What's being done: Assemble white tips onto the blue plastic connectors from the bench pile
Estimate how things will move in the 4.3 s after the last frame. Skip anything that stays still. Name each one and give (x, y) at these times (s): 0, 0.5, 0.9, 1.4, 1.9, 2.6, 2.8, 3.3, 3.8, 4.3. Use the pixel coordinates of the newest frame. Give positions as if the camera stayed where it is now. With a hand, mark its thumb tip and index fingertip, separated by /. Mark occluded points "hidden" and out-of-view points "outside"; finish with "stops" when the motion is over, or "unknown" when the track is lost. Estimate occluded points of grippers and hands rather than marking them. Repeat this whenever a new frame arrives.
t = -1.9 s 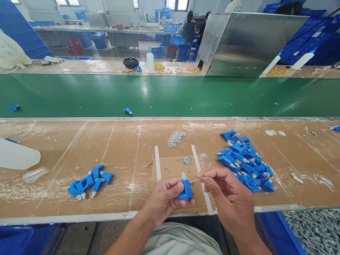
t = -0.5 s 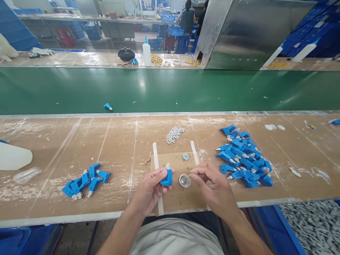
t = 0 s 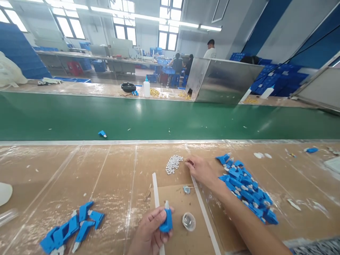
blue plastic connector: (166, 220) (167, 219) (176, 210) (183, 217) (186, 226) (189, 224) (190, 228) (192, 233) (188, 234) (190, 235)
thin wooden stick: (184, 161) hidden hidden hidden (199, 226) hidden hidden hidden hidden hidden
small white tip: hidden hidden (188, 190) (195, 213) (196, 223) (193, 225) (195, 226) (200, 230) (194, 230) (200, 230)
left hand: (166, 210)/(171, 211) (165, 209)/(169, 212) (174, 204)/(180, 203) (185, 211)/(186, 219) (187, 217)/(185, 231) (187, 219)/(185, 227) (188, 219)/(187, 230) (192, 222)/(191, 236) (191, 223)/(191, 237) (194, 225)/(200, 234)
right hand: (188, 163)/(185, 165) (182, 161)/(182, 164) (190, 186)/(189, 191) (198, 211)/(196, 219) (204, 225)/(199, 231) (205, 226)/(194, 230) (205, 230)/(201, 234) (203, 230)/(190, 219) (196, 229)/(187, 221) (206, 226)/(189, 215)

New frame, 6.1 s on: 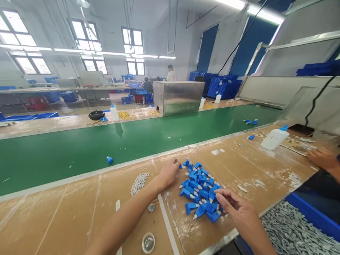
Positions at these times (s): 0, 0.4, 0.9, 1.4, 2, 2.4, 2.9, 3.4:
blue plastic connector: (181, 166) (135, 218) (123, 243) (129, 251) outside outside outside outside
thin wooden stick: hidden hidden (152, 237) (155, 233) (146, 246) (144, 247) (143, 247) (153, 240)
left hand: (182, 168)/(183, 166) (139, 211)/(143, 212) (130, 232)/(134, 234) (132, 240)/(141, 239) (137, 249)/(149, 252) (137, 249)/(148, 252) (137, 248)/(147, 253) (129, 246)/(137, 246)
right hand: (217, 194)/(214, 193) (159, 234)/(156, 228) (150, 240)/(147, 242) (160, 226)/(160, 228) (153, 242)/(149, 245) (151, 242)/(147, 247) (151, 245)/(146, 249) (156, 236)/(156, 235)

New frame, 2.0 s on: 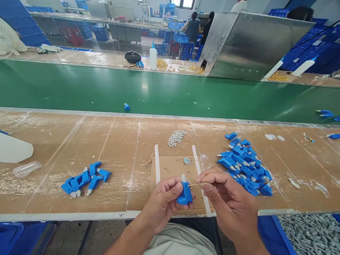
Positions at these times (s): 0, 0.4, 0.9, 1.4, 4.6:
blue plastic connector: (185, 193) (184, 192) (184, 191) (169, 184) (163, 182)
thin wooden stick: (197, 184) (193, 184) (191, 184) (188, 181) hidden
left hand: (184, 183)/(190, 188) (183, 182)/(190, 188) (183, 182)/(189, 188) (168, 177)/(174, 179) (164, 175)/(167, 173)
right hand: (205, 184)/(202, 186) (200, 184)/(197, 186) (199, 185)/(196, 187) (193, 180)/(191, 179) (210, 142)/(212, 143)

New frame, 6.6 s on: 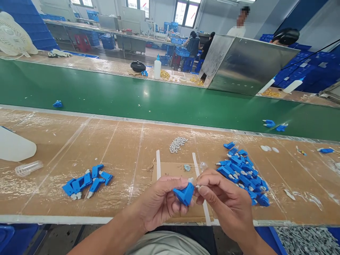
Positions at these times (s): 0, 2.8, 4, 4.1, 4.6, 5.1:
blue plastic connector: (185, 194) (129, 110) stops
blue plastic connector: (229, 145) (243, 131) (174, 183) (175, 184) (189, 192) (188, 194)
thin wooden stick: hidden hidden hidden (187, 187) (204, 189) (197, 189)
left hand: (187, 180)/(190, 193) (239, 133)/(235, 132) (173, 180)/(175, 179) (173, 181)/(177, 179) (185, 186)/(194, 194) (186, 188)/(191, 197)

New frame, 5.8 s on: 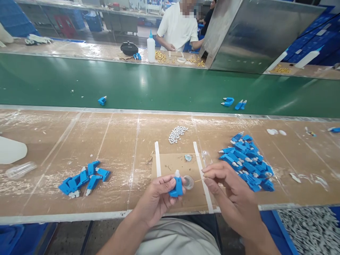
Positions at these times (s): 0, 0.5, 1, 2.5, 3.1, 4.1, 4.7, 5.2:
blue plastic connector: (177, 186) (166, 182) (166, 181) (183, 177) (181, 174) (133, 96) (86, 97) (86, 97)
thin wooden stick: (198, 181) (186, 141) hidden hidden hidden hidden hidden hidden
bunch of blue connectors: (234, 103) (234, 103) (234, 103) (234, 103) (234, 103) (234, 103) (184, 103) (214, 136)
left hand: (177, 180)/(185, 181) (166, 176)/(172, 176) (165, 174)/(172, 176) (184, 172)/(194, 172) (184, 171)/(190, 175) (160, 94)/(154, 90) (186, 100)/(185, 98) (213, 138)/(218, 132)
right hand: (207, 180)/(203, 182) (188, 144)/(187, 145) (179, 139)/(179, 142) (191, 171)/(189, 176) (187, 170)/(186, 175) unknown

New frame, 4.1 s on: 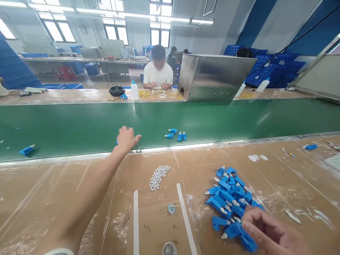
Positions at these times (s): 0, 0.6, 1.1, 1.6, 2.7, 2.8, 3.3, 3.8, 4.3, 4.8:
blue plastic connector: (117, 142) (75, 138) stops
bunch of blue connectors: (176, 135) (171, 135) (203, 174) (203, 177) hidden hidden hidden hidden hidden hidden
left hand: (143, 137)/(138, 133) (171, 137)/(170, 134) (199, 181)/(204, 172) (196, 181)/(195, 169) (227, 161)/(226, 164) (228, 157)/(226, 156) (240, 157)/(238, 167) outside/(286, 254) outside outside/(142, 244)

